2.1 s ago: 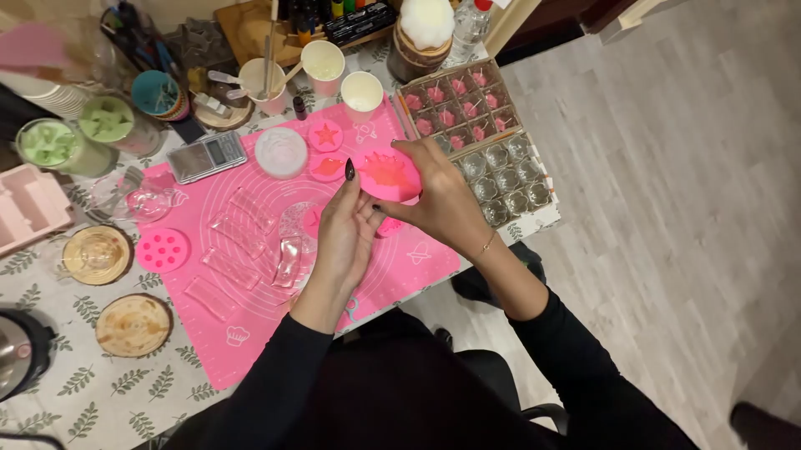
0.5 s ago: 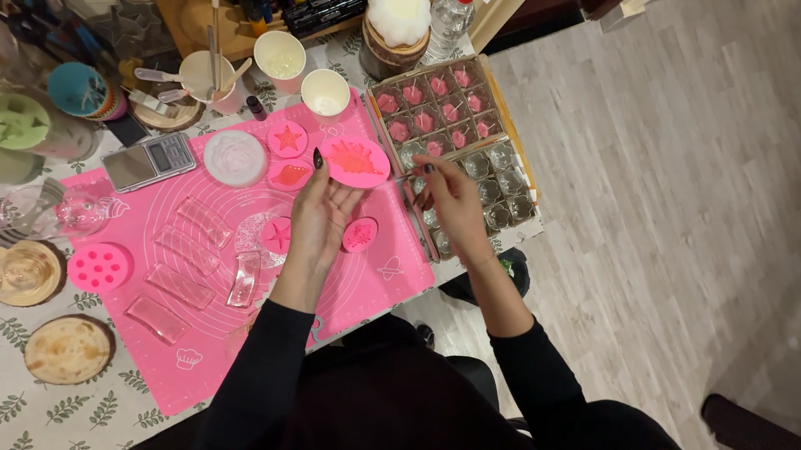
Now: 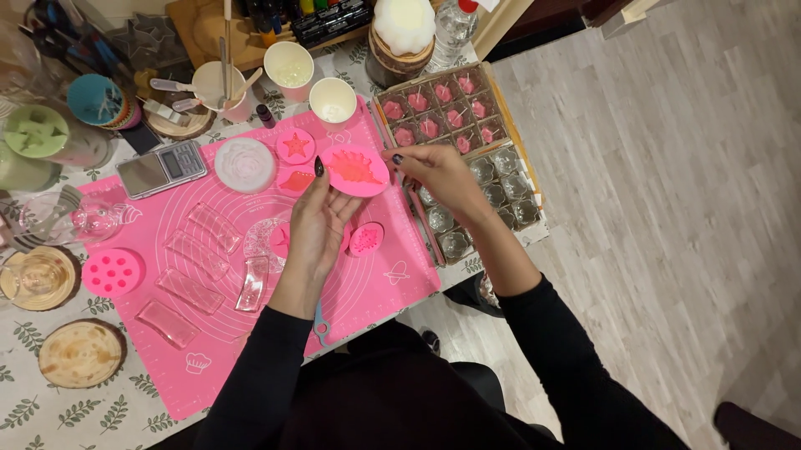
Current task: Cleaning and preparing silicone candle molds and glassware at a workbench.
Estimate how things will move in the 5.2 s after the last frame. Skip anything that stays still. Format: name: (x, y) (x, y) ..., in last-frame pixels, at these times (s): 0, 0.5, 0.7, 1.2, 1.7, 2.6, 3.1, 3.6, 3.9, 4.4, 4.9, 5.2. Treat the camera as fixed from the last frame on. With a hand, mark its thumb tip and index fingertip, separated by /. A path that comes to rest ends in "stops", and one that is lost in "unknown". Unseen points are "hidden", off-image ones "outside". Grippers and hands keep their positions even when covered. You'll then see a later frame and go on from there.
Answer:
large pink oval shell mold: (354, 170) (357, 168) (359, 165) (354, 158) (349, 154) (342, 151) stops
left hand: (321, 174)/(340, 167) (325, 166)/(342, 159) (329, 162)/(335, 154) (325, 154)/(333, 153) (318, 153)/(335, 150) (319, 151)/(333, 153) (315, 147)/(330, 152) (315, 139)/(333, 148) (313, 135)/(330, 157) (315, 132)/(329, 157) (317, 127)/(325, 154) (316, 122)/(325, 160)
right hand: (401, 161)/(385, 153) (391, 160)/(378, 156) (391, 158)/(378, 155) (384, 155)/(375, 151) (379, 156)/(373, 150) (370, 151)/(365, 146) stops

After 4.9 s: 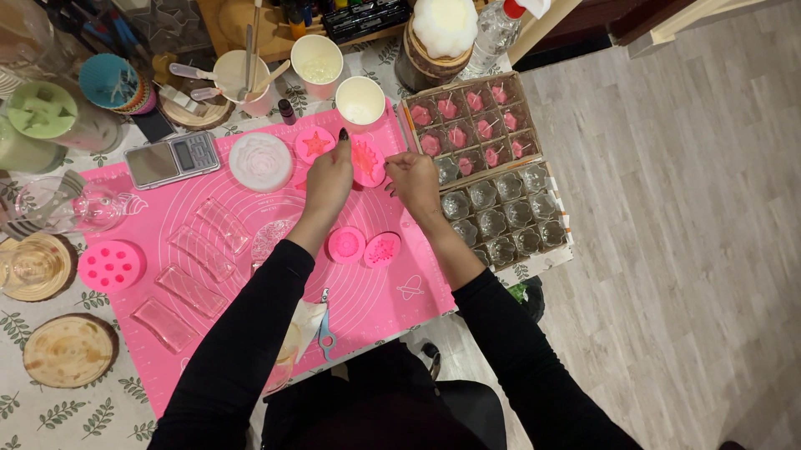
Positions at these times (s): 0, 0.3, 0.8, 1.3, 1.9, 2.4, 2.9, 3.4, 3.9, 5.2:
small clear glass beaker of wax: (280, 350) (280, 350) (280, 350) (280, 350) (280, 350) (280, 350) (280, 350) (280, 350) (280, 350) (368, 325)
left hand: (344, 138)/(348, 165) (343, 133)/(347, 171) (347, 132)/(348, 167) (321, 173)/(337, 172) (168, 339)/(149, 314) (262, 336)/(253, 315) (161, 350)/(153, 324) (162, 327)/(185, 331) (115, 375)/(99, 337) (303, 337)/(306, 311)
right hand: (388, 165)/(386, 161) (387, 163)/(387, 159) (389, 160)/(387, 155) (411, 184)/(414, 171) (406, 282)/(408, 259) (378, 286)/(385, 261) (367, 283)/(375, 261) (362, 287)/(368, 271) (297, 387)/(288, 327) (349, 361)/(378, 308)

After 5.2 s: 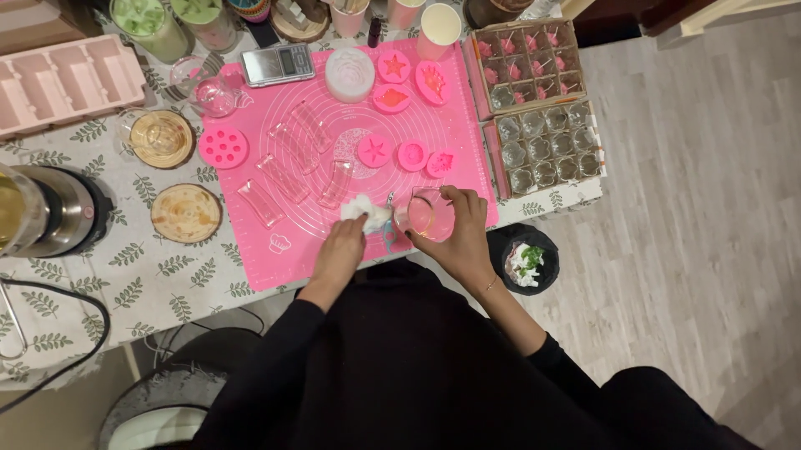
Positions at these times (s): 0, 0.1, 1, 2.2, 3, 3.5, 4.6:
small clear glass beaker of wax: (427, 215) (432, 216) (486, 204) (480, 194) (471, 187) stops
white paper tissue: (364, 212) (354, 219) (366, 226) (433, 200) (427, 198) (451, 165) (351, 153)
left hand: (357, 239)/(363, 216) (346, 244)/(349, 221) (355, 242)/(357, 231) (425, 204)/(435, 204) (410, 189)/(421, 188) (444, 161)/(450, 154) (346, 154)/(352, 152)
right hand: (412, 237)/(443, 191) (417, 236)/(448, 192) (473, 222)/(509, 183) (467, 214)/(501, 165) (451, 209)/(492, 153) (450, 209)/(491, 164) (453, 209)/(482, 171)

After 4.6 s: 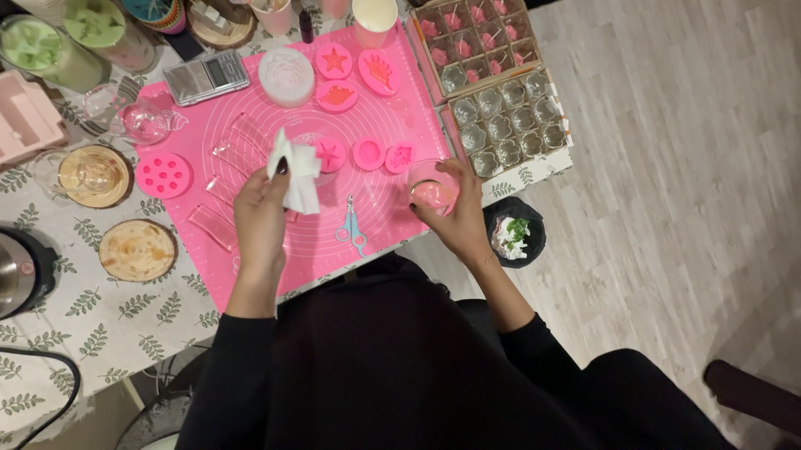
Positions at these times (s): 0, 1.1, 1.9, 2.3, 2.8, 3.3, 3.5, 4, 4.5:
small clear glass beaker of wax: (433, 190) (426, 168) (391, 171) stops
white paper tissue: (294, 172) (290, 202) (284, 209) (282, 199) (284, 189) (287, 185) stops
left hand: (287, 175)/(295, 170) (280, 204)/(287, 188) (272, 209)/(280, 194) (271, 198)/(281, 184) (273, 188)/(282, 175) (275, 183)/(285, 170) stops
right hand: (415, 213)/(440, 168) (411, 179)/(440, 144) (369, 175)/(402, 150) (366, 170)/(400, 152) (364, 173)/(399, 154) stops

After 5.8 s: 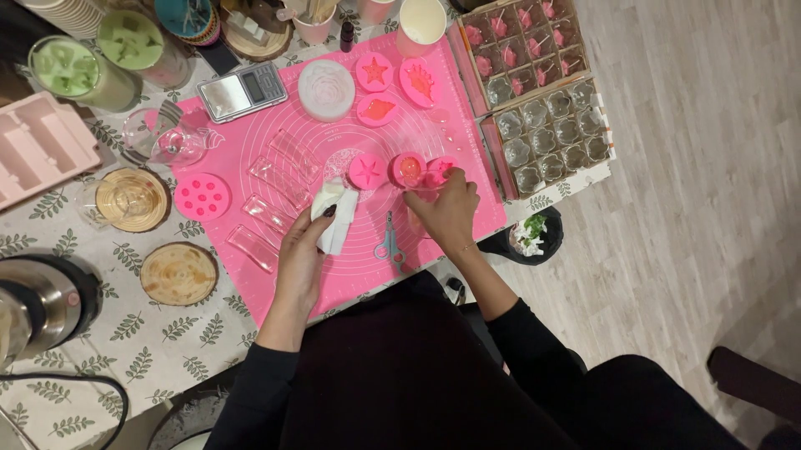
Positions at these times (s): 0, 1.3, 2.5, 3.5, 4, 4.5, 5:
small clear glass beaker of wax: (429, 193) (467, 195) (434, 188) (436, 190) (458, 183) (468, 185) (464, 179)
white paper tissue: (334, 214) (352, 221) (344, 220) (346, 218) (351, 221) (362, 225) (362, 230)
left hand: (327, 215)/(332, 199) (345, 224)/(350, 207) (337, 224)/(341, 206) (339, 222)/(344, 202) (346, 222)/(350, 204) (356, 226)/(360, 208) (355, 231)/(359, 211)
right hand: (408, 197)/(448, 174) (452, 207)/(488, 171) (415, 196)/(443, 167) (419, 195)/(449, 164) (442, 198)/(475, 161) (450, 199)/(481, 164) (448, 195)/(480, 165)

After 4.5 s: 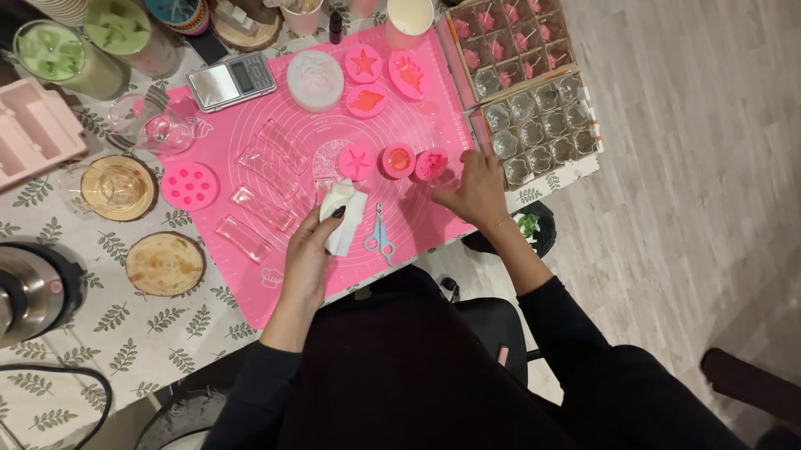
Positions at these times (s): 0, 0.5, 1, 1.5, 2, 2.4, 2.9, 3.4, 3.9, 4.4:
right hand: (433, 192)/(463, 157) (432, 188)/(463, 158) (431, 190)/(465, 158) (431, 190)/(466, 158) (433, 189)/(466, 156) (432, 189)/(467, 158) (433, 189)/(466, 157) (436, 190)/(468, 158) (449, 188)/(483, 158) (439, 188)/(470, 155)

